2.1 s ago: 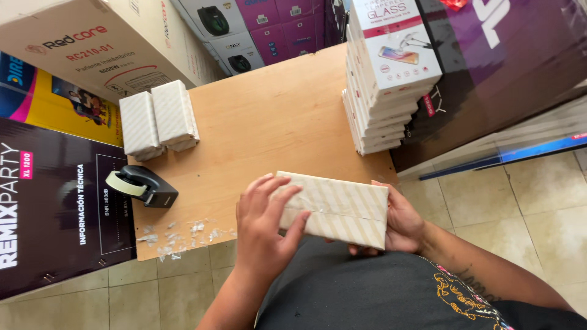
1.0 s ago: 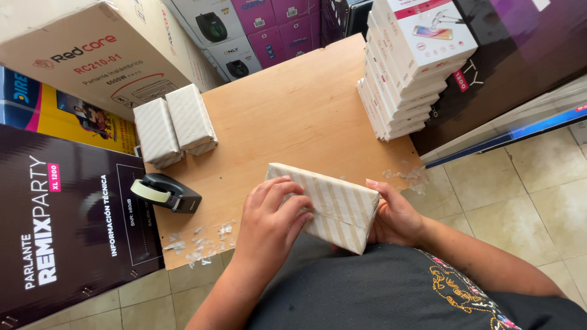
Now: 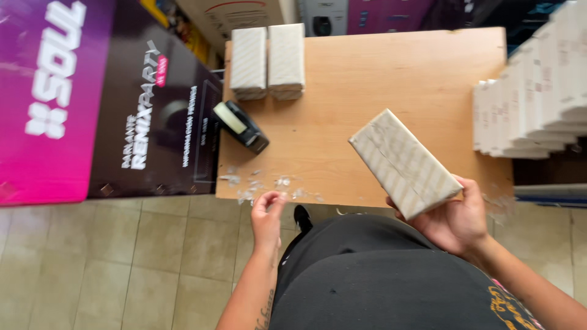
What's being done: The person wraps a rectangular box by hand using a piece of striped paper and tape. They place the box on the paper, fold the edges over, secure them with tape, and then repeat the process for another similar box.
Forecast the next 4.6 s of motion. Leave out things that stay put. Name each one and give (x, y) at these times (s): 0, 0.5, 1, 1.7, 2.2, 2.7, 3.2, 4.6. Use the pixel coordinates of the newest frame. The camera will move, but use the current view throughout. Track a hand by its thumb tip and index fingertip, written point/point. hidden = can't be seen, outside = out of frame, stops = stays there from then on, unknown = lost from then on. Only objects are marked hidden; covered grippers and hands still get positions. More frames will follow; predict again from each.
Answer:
striped wrapping paper: (405, 164) (379, 173) (395, 172) (429, 170) (435, 168) (433, 171) (437, 175) (444, 177)
left hand: (288, 194)/(282, 191) (273, 196)/(269, 203) (318, 198)/(321, 202) (461, 221)/(458, 188) (466, 219)/(464, 194) (461, 229)/(453, 200) (466, 234)/(457, 212) (471, 230)/(463, 207)
right hand: (451, 181)/(418, 178) (432, 175)/(405, 185) (445, 175)/(391, 175) (465, 188)/(440, 195) (463, 191)/(440, 193) (463, 198)/(439, 200) (466, 205)/(436, 202) (471, 209)/(436, 201)

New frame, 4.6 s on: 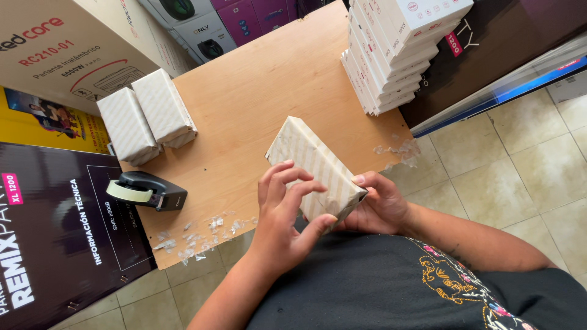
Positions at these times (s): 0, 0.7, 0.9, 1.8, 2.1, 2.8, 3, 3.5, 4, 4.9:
striped wrapping paper: (315, 169) (320, 158) (330, 153) (334, 154) (309, 160) (320, 191) (336, 188) (343, 197) stops
left hand: (339, 213)/(326, 195) (339, 210)/(331, 209) (334, 212)/(326, 210) (247, 204)/(232, 204) (263, 183)/(276, 172) (340, 236)/(330, 212) (342, 252)/(328, 235) (363, 267)/(360, 260) (359, 268)/(357, 259) (355, 264)/(351, 262)
right hand: (358, 179)/(330, 186) (362, 171)/(337, 177) (368, 162)/(343, 168) (371, 153)/(348, 160) (339, 199)/(322, 158) (318, 202)/(316, 175) (340, 188)/(333, 179) (352, 208)/(334, 204) (350, 209)/(330, 206) (347, 209)/(329, 207)

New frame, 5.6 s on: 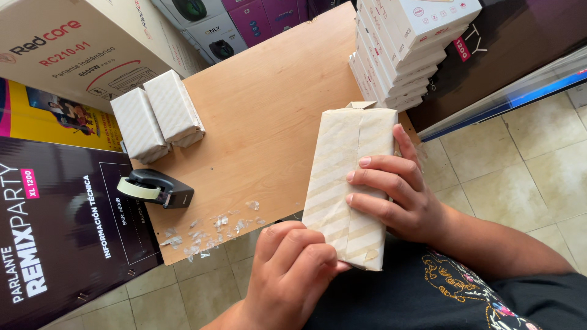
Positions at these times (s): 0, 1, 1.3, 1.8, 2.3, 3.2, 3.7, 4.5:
striped wrapping paper: (349, 186) (336, 236) (338, 223) (340, 217) (334, 216) (337, 217) (332, 221) (329, 219)
left hand: (351, 250)/(343, 252) (344, 263)/(310, 233) (331, 249)/(320, 224) (330, 231)/(319, 223) (325, 226)/(315, 223) (314, 214)/(312, 224) (307, 212)/(306, 225) (314, 221)/(297, 222)
right hand: (357, 203)/(337, 198) (343, 251)/(331, 195) (341, 237)/(339, 195) (342, 231)/(343, 192) (337, 231)/(335, 191) (334, 235)/(332, 194) stops

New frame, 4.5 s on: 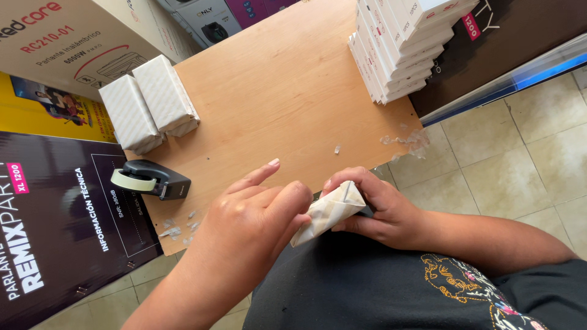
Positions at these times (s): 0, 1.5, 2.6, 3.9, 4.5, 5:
striped wrapping paper: (330, 212) (327, 194) (333, 199) (324, 205) (335, 199) (321, 195)
left hand: (314, 215)/(296, 216) (302, 202)/(308, 193) (310, 199)/(311, 197) (308, 193)/(311, 197) (325, 191)/(327, 193) (304, 196)/(308, 186)
right hand: (331, 226)/(327, 187) (326, 212)/(326, 172) (331, 217)/(331, 177) (325, 222)/(323, 184) (324, 221)/(320, 188) (323, 213)/(318, 180)

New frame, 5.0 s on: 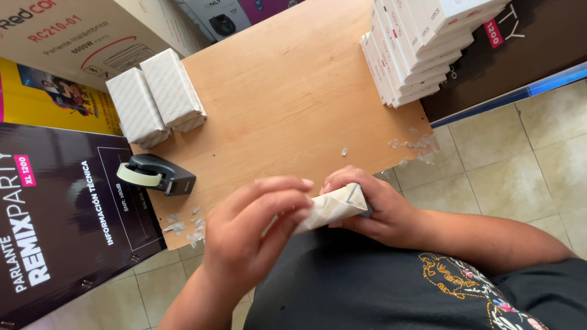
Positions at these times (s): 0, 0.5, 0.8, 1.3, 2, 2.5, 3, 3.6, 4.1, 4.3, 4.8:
striped wrapping paper: (330, 207) (342, 180) (340, 183) (350, 182) (328, 210) (327, 223) (360, 197) (328, 198) (319, 209) (310, 197) (313, 148)
white screen protector box: hidden hidden hidden hidden hidden hidden hidden (312, 231) (310, 207) (310, 188) (335, 130)
left hand: (315, 212)/(320, 201) (254, 196)/(260, 203) (252, 201)/(249, 192) (329, 227)/(308, 211) (325, 226)/(316, 231) (334, 246)/(338, 246) (345, 237)/(336, 229) (300, 216)/(299, 213) (273, 242)/(273, 242) (257, 214)/(252, 212) (224, 190)/(275, 132)
right hand: (330, 222)/(326, 189) (335, 217)/(337, 203) (332, 221)/(333, 206) (330, 213)/(323, 204) (326, 233)/(324, 199) (335, 223)/(331, 190) (352, 215)/(357, 203) (342, 218)/(346, 193) (362, 250)/(329, 184) (349, 236)/(330, 170) (356, 154)/(326, 148)

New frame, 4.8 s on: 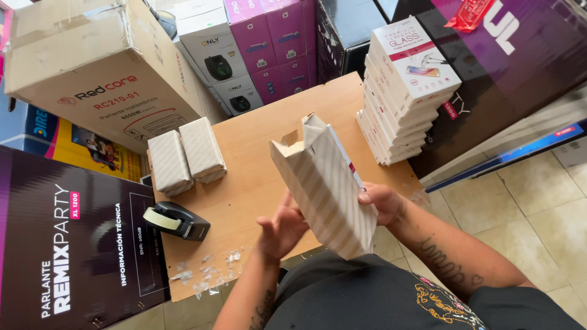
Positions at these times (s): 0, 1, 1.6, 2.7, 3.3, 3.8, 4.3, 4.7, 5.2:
striped wrapping paper: (325, 190) (280, 206) (194, 249) (233, 239) (282, 206) (308, 228) (304, 225) (279, 233) (288, 219)
white screen protector box: (347, 165) (340, 162) (349, 144) (356, 143) stops
left hand: (251, 220)/(293, 177) (230, 236)/(225, 231) (163, 289)/(143, 288) (189, 278)/(178, 275) (249, 231)/(227, 213) (305, 216)/(304, 211) (287, 220)/(286, 216) (258, 233)/(258, 228) (258, 216)/(255, 210)
right hand: (360, 196)/(334, 191) (353, 175)/(341, 163) (344, 162)/(353, 136) (302, 192)/(294, 192) (299, 184)/(295, 182) (313, 199)/(308, 200) (397, 163)/(390, 152) (431, 204)/(433, 194) (428, 207)/(432, 205)

